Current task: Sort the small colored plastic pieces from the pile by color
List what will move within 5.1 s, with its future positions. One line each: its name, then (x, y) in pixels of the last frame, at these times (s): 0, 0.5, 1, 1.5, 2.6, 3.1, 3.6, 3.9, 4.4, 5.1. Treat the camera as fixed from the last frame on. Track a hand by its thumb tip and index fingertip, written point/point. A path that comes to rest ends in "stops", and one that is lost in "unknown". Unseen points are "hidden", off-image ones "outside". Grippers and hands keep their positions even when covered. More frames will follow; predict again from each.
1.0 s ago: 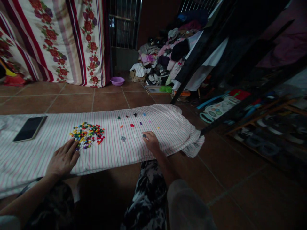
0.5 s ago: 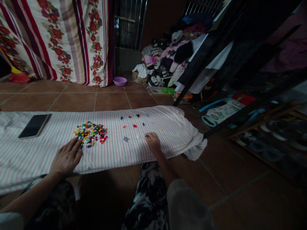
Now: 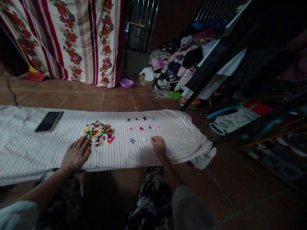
dark gray plastic piece: hidden hidden hidden hidden hidden hidden hidden hidden (90, 133) (116, 136)
left hand: (88, 150)/(91, 141) (89, 148)/(91, 138) (89, 147)/(90, 137) (87, 146)/(88, 137) (87, 148)/(83, 138) (83, 144)/(84, 138) (80, 143)/(83, 137) (81, 143)/(82, 137) (81, 143)/(83, 138) (80, 147)/(83, 143)
right hand: (152, 140)/(150, 139) (152, 138)/(151, 138) (123, 139)/(120, 140) (90, 152)/(88, 144) (92, 151)/(89, 144) (95, 147)/(90, 143) (91, 137)/(88, 135) (90, 138)/(88, 137) (91, 135)/(90, 135) (118, 135)/(116, 136)

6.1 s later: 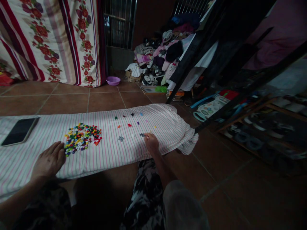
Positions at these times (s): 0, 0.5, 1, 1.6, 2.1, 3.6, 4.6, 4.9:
dark gray plastic piece: hidden hidden hidden hidden hidden hidden (72, 136) (85, 137)
right hand: (147, 138)/(144, 135) (147, 138)/(144, 134) (141, 136)/(142, 132) (142, 135)/(142, 131) (104, 140)/(100, 139) (79, 139)/(78, 142) (72, 138)/(74, 137) (84, 139)/(87, 137)

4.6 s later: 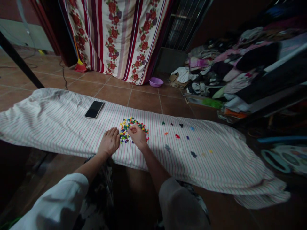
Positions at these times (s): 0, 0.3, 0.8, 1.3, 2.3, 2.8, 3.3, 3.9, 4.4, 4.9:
dark gray plastic piece: (129, 129) (140, 135) (169, 147) (203, 157) (195, 154) (195, 155) (193, 155) hidden hidden hidden
right hand: (128, 130)/(130, 130) (139, 136)/(140, 134) (171, 149)/(170, 147) (206, 161)/(201, 157) (199, 157)/(193, 152) (194, 158)/(194, 152) (192, 156)/(193, 150) (159, 153)/(154, 148) (132, 142)/(129, 140) (131, 136)/(128, 135)

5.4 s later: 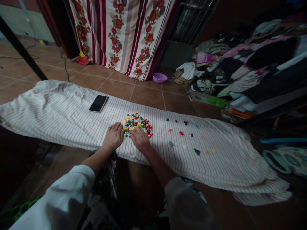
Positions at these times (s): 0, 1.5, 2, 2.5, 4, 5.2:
dark brown plastic piece: hidden (132, 137) (178, 122) stops
right hand: (131, 134)/(129, 133) (131, 141)/(129, 138) (177, 124)/(174, 121) (179, 124)/(176, 122) (164, 122)/(161, 120) (144, 133)/(142, 132)

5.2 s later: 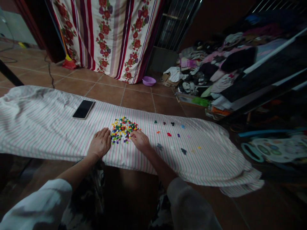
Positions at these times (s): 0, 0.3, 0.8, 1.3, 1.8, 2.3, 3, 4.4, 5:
dark brown plastic piece: hidden (131, 136) (135, 137) (158, 127) (166, 125) (165, 124) (164, 123) hidden hidden
right hand: (133, 137)/(130, 137) (132, 137)/(130, 136) (137, 140)/(133, 138) (160, 129)/(157, 126) (168, 126)/(165, 124) (168, 126)/(166, 124) (165, 125)/(163, 121) (150, 127)/(147, 125) (136, 131)/(132, 131)

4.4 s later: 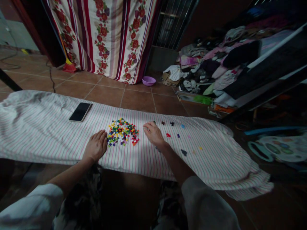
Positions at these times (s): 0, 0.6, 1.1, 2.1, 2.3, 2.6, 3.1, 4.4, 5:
dark gray plastic piece: hidden hidden hidden (134, 132) (137, 132) (151, 137) (186, 153) (182, 150) (184, 152)
right hand: (147, 128)/(144, 126) (132, 133)/(129, 133) (131, 134)/(128, 133) (134, 134)/(134, 134) (139, 135)/(139, 135) (152, 140)/(150, 137) (189, 156)/(185, 153) (183, 153)/(180, 150) (183, 153)/(182, 148)

